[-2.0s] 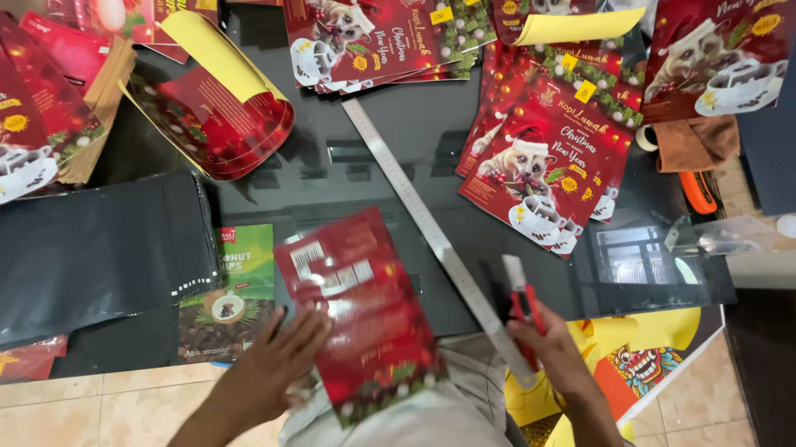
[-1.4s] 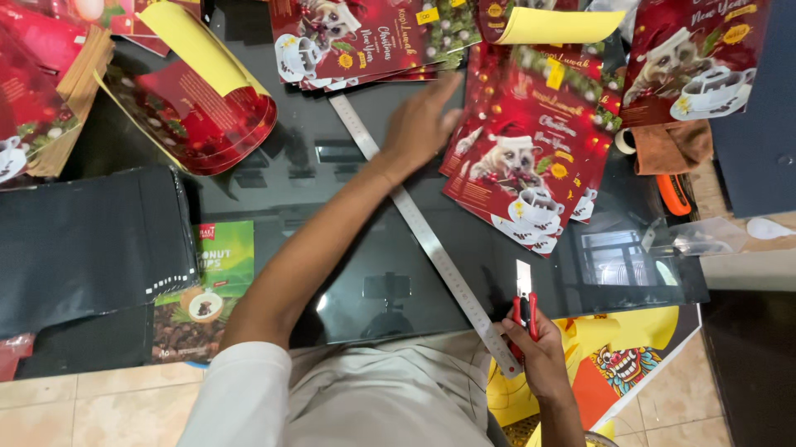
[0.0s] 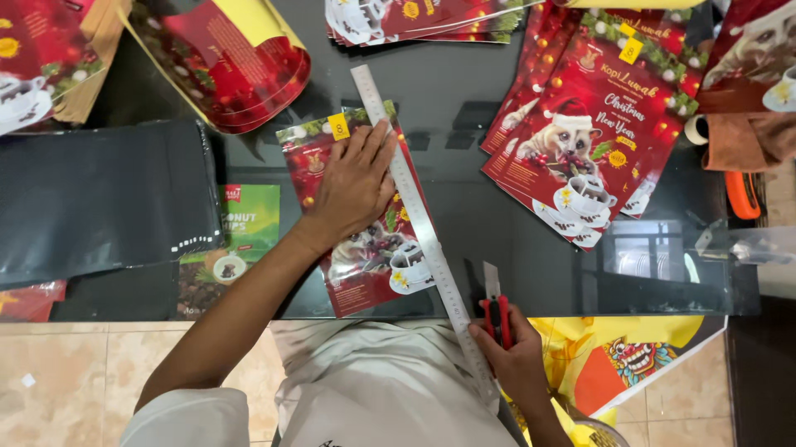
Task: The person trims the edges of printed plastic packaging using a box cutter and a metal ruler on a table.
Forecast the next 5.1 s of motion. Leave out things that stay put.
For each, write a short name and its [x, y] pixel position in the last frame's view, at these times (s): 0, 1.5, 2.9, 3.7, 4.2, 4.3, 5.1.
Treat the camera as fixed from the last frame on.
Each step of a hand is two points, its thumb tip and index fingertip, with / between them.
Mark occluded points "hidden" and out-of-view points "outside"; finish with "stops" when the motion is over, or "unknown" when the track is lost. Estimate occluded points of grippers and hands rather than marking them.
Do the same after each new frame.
red box cutter: [496, 313] [490, 315] [458, 278] [488, 325] [568, 289] [564, 291] [500, 318]
metal ruler: [425, 233] [424, 221] [425, 226] [427, 233] [486, 224] [492, 226] [440, 235]
red Christmas coffee pouch: [358, 211] [362, 203] [357, 211] [353, 222] [359, 266] [290, 218] [369, 210]
left hand: [394, 176]/[396, 135] [421, 200]/[393, 122] [426, 222]/[397, 130] [415, 209]/[398, 163] [329, 313]/[356, 293] [252, 254]/[219, 243] [402, 167]/[409, 123]
right hand: [472, 329]/[481, 308] [466, 328]/[476, 308] [469, 311]/[458, 268] [480, 339]/[482, 318] [542, 309]/[553, 289] [538, 310]/[550, 292] [479, 332]/[489, 315]

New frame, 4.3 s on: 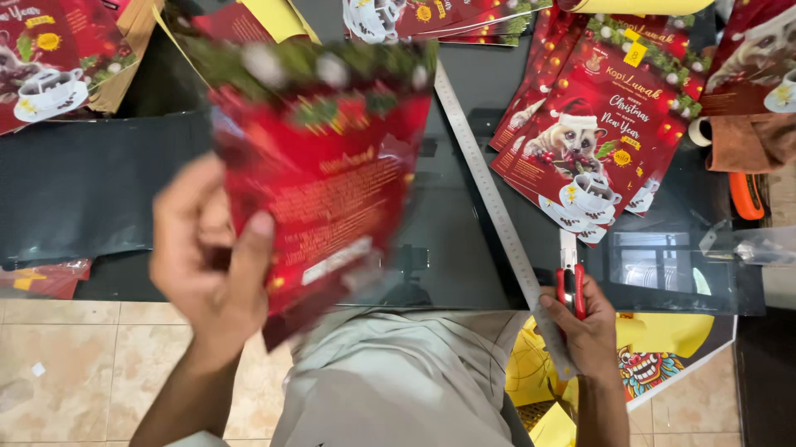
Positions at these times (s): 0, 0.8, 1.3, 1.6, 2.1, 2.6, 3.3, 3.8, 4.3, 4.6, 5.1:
red box cutter: [570, 282] [506, 308] [505, 308] [503, 310] [503, 310] [452, 120] [455, 211] [599, 349] [536, 312] [561, 307] [537, 315]
metal ruler: [500, 216] [449, 224] [443, 213] [441, 211] [441, 209] [444, 214] [441, 216] [447, 227] [460, 222] [488, 212] [479, 219]
red Christmas coffee pouch: [317, 180] [381, 195] [383, 191] [381, 190] [382, 190] [379, 188] [376, 194] [378, 191] [386, 236] [354, 272] [355, 257]
left hand: [277, 222]/[248, 210] [414, 158]/[421, 116] [441, 197]/[416, 112] [442, 203]/[415, 112] [441, 203]/[416, 112] [440, 206]/[416, 113] [438, 205]/[417, 125] [468, 296]/[491, 271] [422, 224]/[410, 192] [458, 299]/[428, 287] [442, 312]/[440, 285]
right hand: [544, 300]/[556, 283] [485, 322]/[495, 306] [480, 319]/[494, 302] [477, 322]/[494, 301] [477, 321]/[495, 300] [453, 148]/[454, 105] [458, 247]/[456, 207] [570, 356]/[580, 353] [512, 332]/[519, 309] [536, 322]/[546, 316] [516, 329]/[521, 315]

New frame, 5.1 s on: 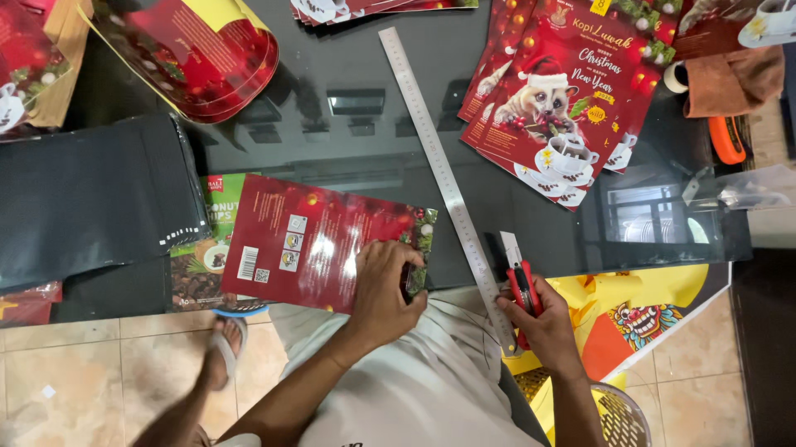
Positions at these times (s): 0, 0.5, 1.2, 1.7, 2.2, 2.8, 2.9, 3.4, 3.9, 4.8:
red box cutter: [521, 283] [521, 283] [492, 290] [493, 288] [491, 288] [428, 133] [428, 138] [536, 327] [500, 296] [547, 276]
metal ruler: [450, 192] [449, 193] [434, 201] [434, 195] [434, 194] [436, 198] [435, 199] [437, 202] [444, 203] [461, 186]
red Christmas coffee pouch: [328, 246] [326, 247] [331, 197] [331, 193] [327, 193] [331, 194] [330, 196] [329, 191] [328, 215] [564, 91]
red Christmas coffee pouch: [373, 7] [373, 7] [373, 7] [373, 7] [373, 7] [373, 7] [373, 7] [373, 7] [373, 7] outside
left hand: [422, 292]/[417, 265] [410, 289]/[417, 267] [404, 174]/[417, 129] [434, 188]/[416, 123] [439, 207]/[415, 124] [431, 212]/[417, 128] [423, 206]/[417, 130] [441, 211]/[435, 139] [393, 291]/[379, 207] [398, 28]/outside
right hand: [501, 300]/[506, 285] [498, 304]/[507, 283] [474, 309]/[478, 284] [476, 307]/[482, 277] [474, 307]/[480, 284] [434, 158]/[426, 117] [435, 168]/[429, 124] [523, 336]/[532, 303] [486, 308]/[488, 297] [528, 281]/[535, 276]

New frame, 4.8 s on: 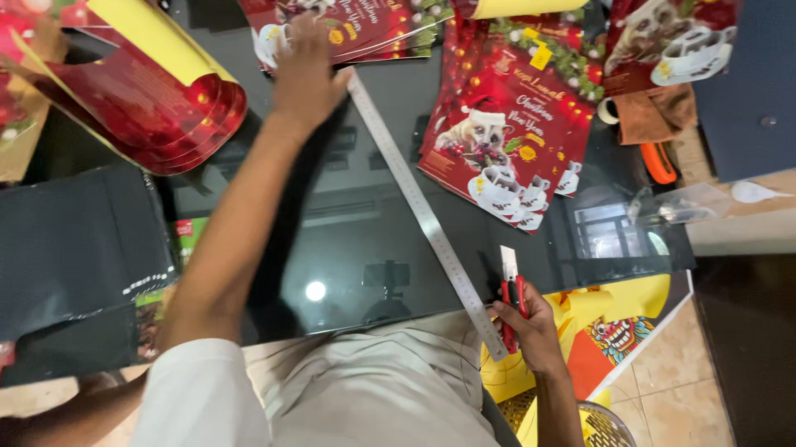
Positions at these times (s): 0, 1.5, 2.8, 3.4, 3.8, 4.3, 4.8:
red box cutter: [512, 296] [472, 308] [467, 306] [460, 304] [411, 151] [381, 135] [446, 320]
metal ruler: [424, 215] [395, 229] [393, 213] [395, 217] stops
red Christmas coffee pouch: [348, 25] [335, 213] stops
left hand: [357, 75]/[330, 25] [365, 185]/[365, 141] [394, 203]/[366, 131] [395, 218]/[366, 130] [399, 218]/[368, 133] [401, 215]/[373, 135] [399, 218]/[374, 134]
right hand: [496, 302]/[502, 297] [446, 322]/[456, 296] [441, 321]/[452, 294] [441, 316]/[455, 300] [408, 172]/[410, 130] [384, 154]/[374, 118] [446, 347]/[447, 309]

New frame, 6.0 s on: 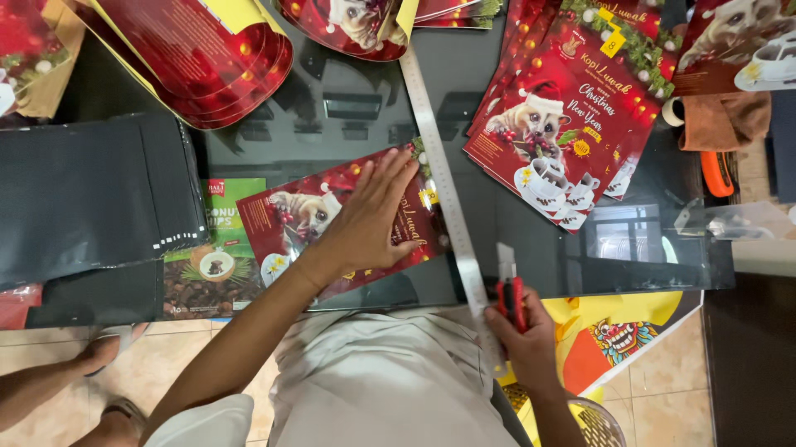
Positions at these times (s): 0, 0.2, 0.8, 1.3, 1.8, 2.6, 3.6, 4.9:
red box cutter: [510, 297] [495, 307] [494, 305] [493, 306] [492, 302] [447, 157] [531, 269] [480, 304]
metal ruler: [450, 205] [441, 204] [442, 196] [441, 196] [442, 199] [446, 212] [467, 214] [420, 215]
red Christmas coffee pouch: [342, 223] [345, 213] [348, 209] [345, 210] [344, 210] [345, 214] [327, 266] [353, 202]
left hand: [417, 247]/[417, 169] [422, 225]/[433, 156] [454, 226]/[436, 151] [454, 227]/[435, 152] [454, 227]/[435, 153] [441, 207]/[437, 160] [272, 338]/[299, 284] [414, 185]/[393, 114]
right hand: [488, 313]/[498, 297] [476, 318]/[484, 305] [476, 318]/[483, 303] [475, 320]/[483, 302] [477, 318]/[484, 302] [446, 182]/[447, 138] [506, 298]/[516, 271] [458, 320]/[471, 296]

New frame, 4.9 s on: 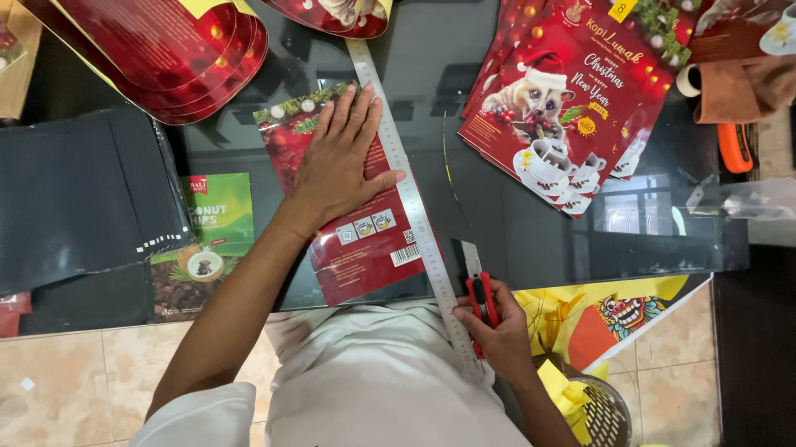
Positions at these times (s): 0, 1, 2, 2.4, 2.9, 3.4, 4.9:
red box cutter: [480, 294] [483, 294] [395, 112] [469, 313] [458, 108] [556, 330] [641, 155]
metal ruler: [414, 205] [415, 199] [419, 208] [417, 202] [420, 212] [420, 211] [442, 199]
red Christmas coffee pouch: [342, 195] [341, 195] [347, 196] [346, 193] [347, 196] [350, 199] [598, 65]
left hand: [405, 175]/[379, 98] [409, 190]/[374, 97] [405, 180]/[383, 102] [410, 189]/[384, 113] [414, 190]/[382, 95] [414, 179]/[372, 120] [514, 160]/[517, 94]
right hand: [457, 312]/[470, 286] [460, 311]/[473, 286] [403, 143]/[394, 103] [468, 334]/[468, 298] [430, 170]/[478, 110] [536, 335]/[541, 322] [606, 173]/[643, 175]

